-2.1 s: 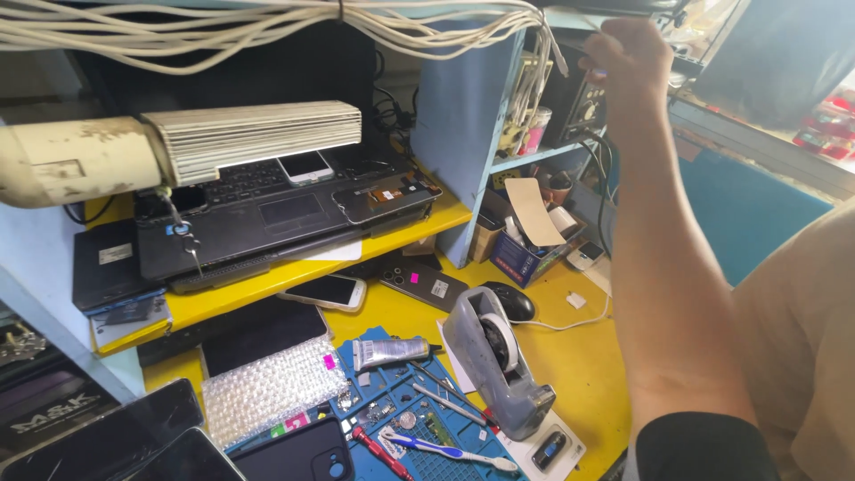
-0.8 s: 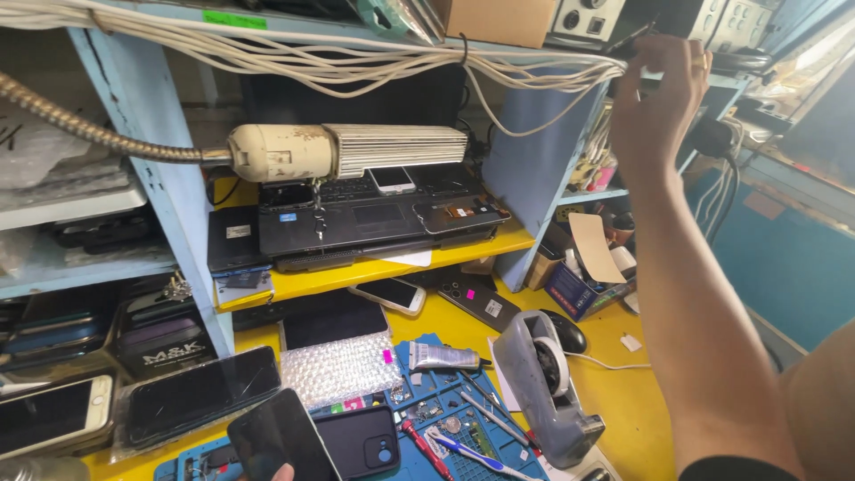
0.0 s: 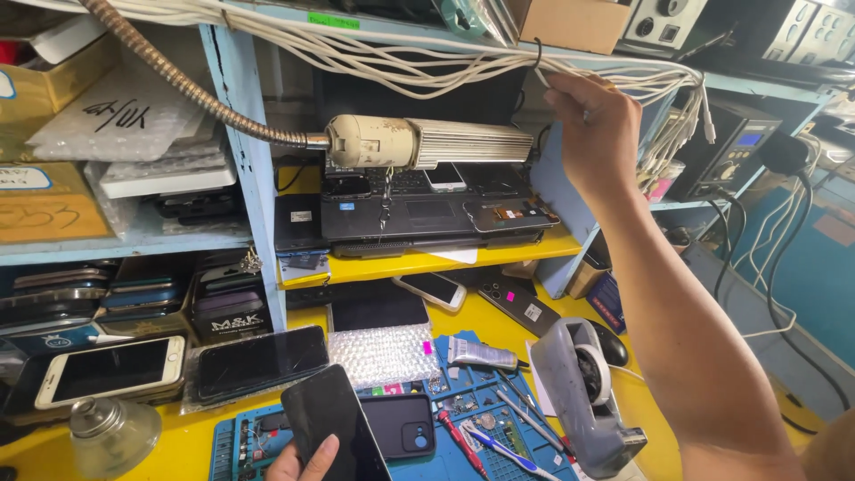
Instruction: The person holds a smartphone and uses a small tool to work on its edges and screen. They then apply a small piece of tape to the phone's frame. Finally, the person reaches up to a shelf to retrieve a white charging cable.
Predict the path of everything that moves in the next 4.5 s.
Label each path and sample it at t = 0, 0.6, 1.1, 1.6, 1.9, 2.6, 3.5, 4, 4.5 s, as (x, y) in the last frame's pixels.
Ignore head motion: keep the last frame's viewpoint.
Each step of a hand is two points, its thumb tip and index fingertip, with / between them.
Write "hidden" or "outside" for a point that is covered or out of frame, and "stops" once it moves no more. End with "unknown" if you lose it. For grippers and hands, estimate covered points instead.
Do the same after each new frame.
white charging cable: (544, 79) (547, 79) (548, 76) (549, 78) (550, 88) (425, 75) (420, 69) (445, 77) (386, 94)
right hand: (558, 96)/(549, 77) (560, 98)/(553, 86) (559, 95)/(557, 85) (561, 97)/(557, 89) (507, 75)/(505, 68) (420, 72)/(427, 71) (420, 93)/(426, 92) (448, 104)/(454, 107) (412, 156)/(391, 144)

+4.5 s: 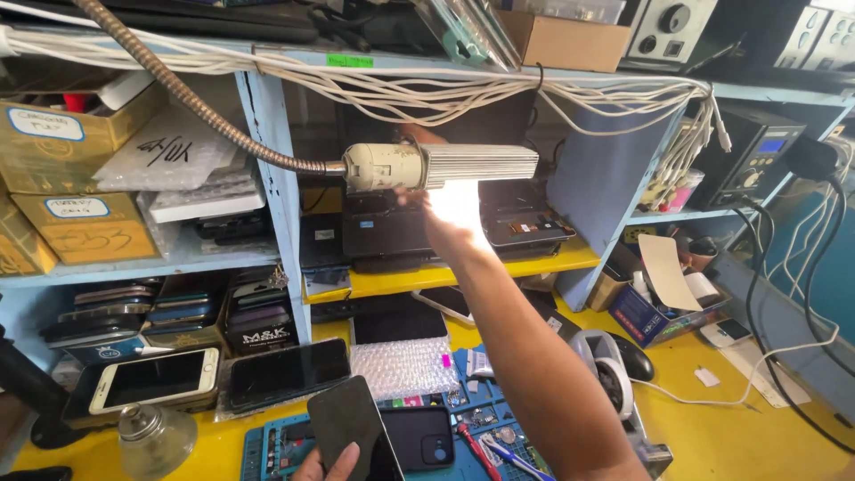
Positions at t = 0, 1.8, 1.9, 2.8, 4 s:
black smartphone with light edge: (354, 432) hidden hidden (339, 446) (317, 435)
white charging cable: (401, 120) (344, 250) (349, 254) (348, 315) (383, 359)
right hand: (425, 176)/(406, 165) (391, 192)/(376, 210) (426, 192)/(404, 202) (472, 400)/(458, 390) outside/(362, 476)

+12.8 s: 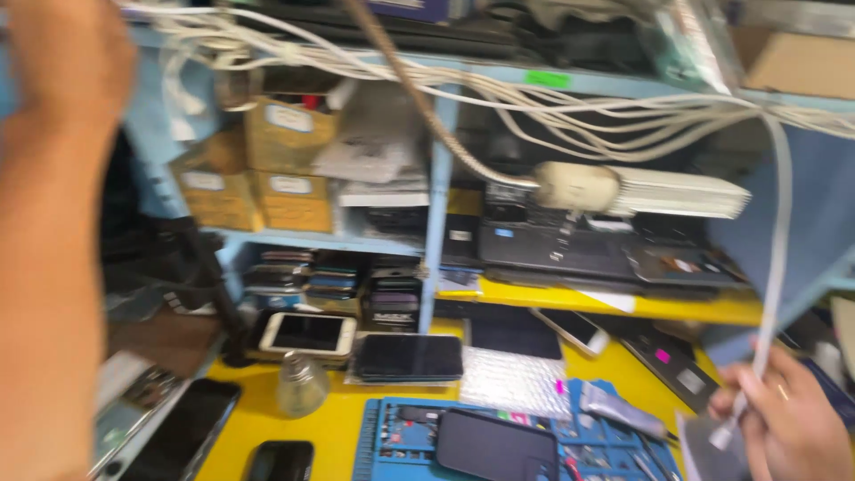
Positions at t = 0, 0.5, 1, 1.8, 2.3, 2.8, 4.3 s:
white charging cable: (778, 254) (783, 273) (800, 270) (703, 283) (662, 223) (662, 223) (790, 218)
second white charging cable: (321, 47) (382, 137) (382, 137) (382, 237) (389, 346) (414, 470) hidden
right hand: (743, 369)/(747, 348) (843, 105)/(817, 97) (826, 104)/(801, 100) (789, 242)/(781, 251) (568, 254)/(586, 246) (643, 389)/(629, 348) outside/(816, 113)

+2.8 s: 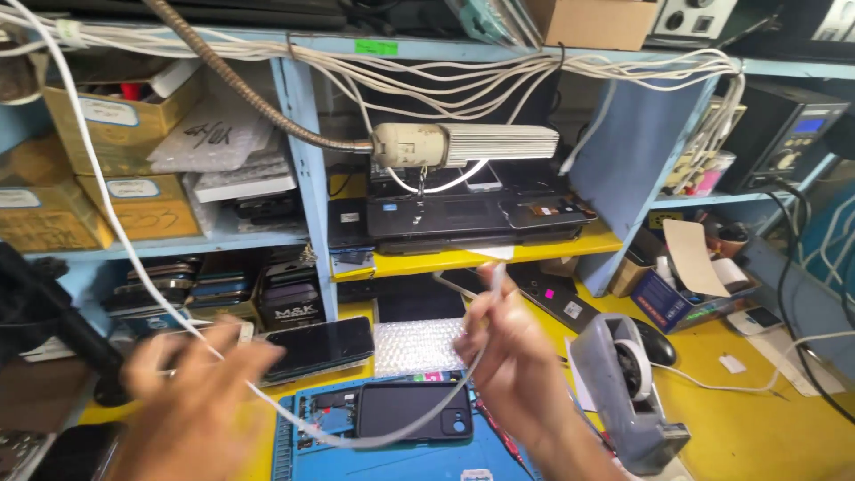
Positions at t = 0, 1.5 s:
white charging cable: (588, 134) (599, 149)
right hand: (492, 304)/(485, 275) (625, 60)/(595, 59)

